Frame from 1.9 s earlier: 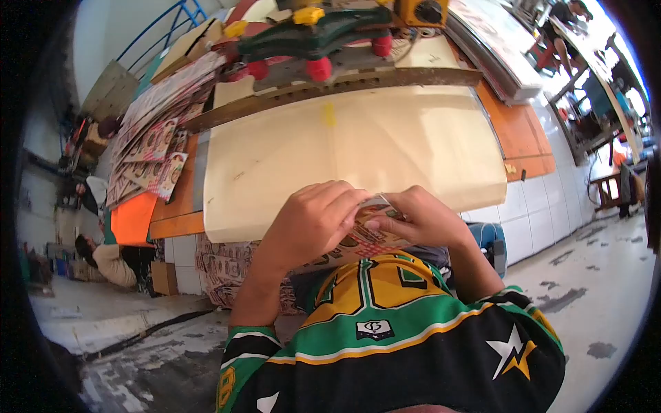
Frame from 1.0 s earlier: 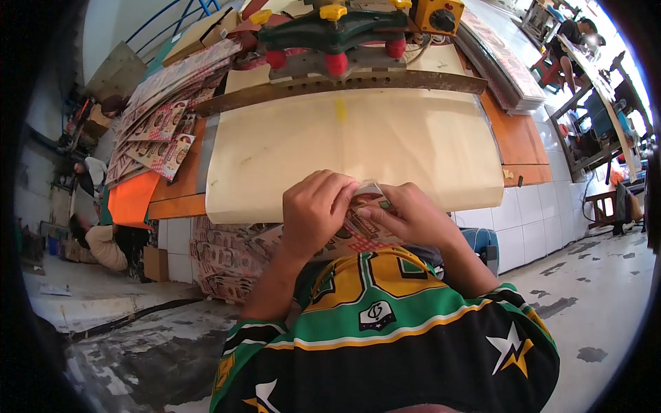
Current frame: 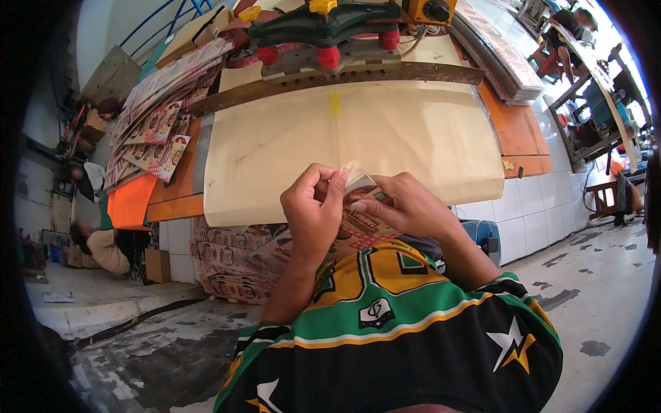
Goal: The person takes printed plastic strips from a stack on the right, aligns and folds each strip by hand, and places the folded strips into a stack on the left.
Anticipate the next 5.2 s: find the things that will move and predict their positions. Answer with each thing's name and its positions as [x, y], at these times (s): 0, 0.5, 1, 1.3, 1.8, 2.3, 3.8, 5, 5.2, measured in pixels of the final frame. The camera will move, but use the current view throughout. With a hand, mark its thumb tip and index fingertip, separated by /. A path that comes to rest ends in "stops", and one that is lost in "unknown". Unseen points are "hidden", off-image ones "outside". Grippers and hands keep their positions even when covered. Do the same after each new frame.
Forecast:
printed plastic strip with food pictures: [349, 231] [341, 235] [340, 242] [338, 247] [336, 254] [333, 262] [443, 163] [379, 261] [404, 251]
thin clear plastic edge trim: hidden hidden hidden hidden [366, 264] [347, 248] [255, 173] [179, 215] hidden
left hand: [343, 171]/[340, 182] [344, 174]/[339, 182] [347, 203]/[338, 200] [362, 227]/[340, 229] [361, 263]/[340, 272] [310, 230]/[316, 244] [219, 185]/[226, 177] [141, 237]/[144, 243] [134, 271]/[141, 269]
right hand: [356, 209]/[357, 191] [357, 214]/[356, 198] [356, 219]/[359, 207] [359, 241]/[362, 230] [369, 278]/[366, 266] [379, 264]/[360, 255] [575, 134]/[568, 125] [521, 256]/[499, 243] [561, 234]/[553, 216]

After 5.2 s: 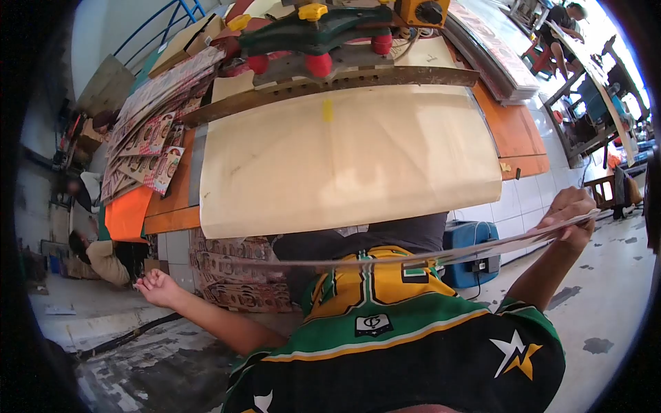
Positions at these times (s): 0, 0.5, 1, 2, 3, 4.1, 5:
printed plastic strip with food pictures: [403, 259] [406, 163] [404, 156] [374, 161] [163, 89] [172, 87] [205, 60]
left hand: [134, 283]/[141, 282] [238, 271]/[239, 274] [278, 262]/[275, 262] [294, 292]/[287, 288] [125, 114]/[131, 112] [167, 91]/[155, 102] [323, 403]/[404, 344]
right hand: [561, 237]/[552, 219] [549, 171]/[546, 159] [537, 162]/[531, 152] [516, 156]/[510, 144] [439, 149]/[432, 148] [442, 152]/[434, 151] [542, 86]/[542, 87]

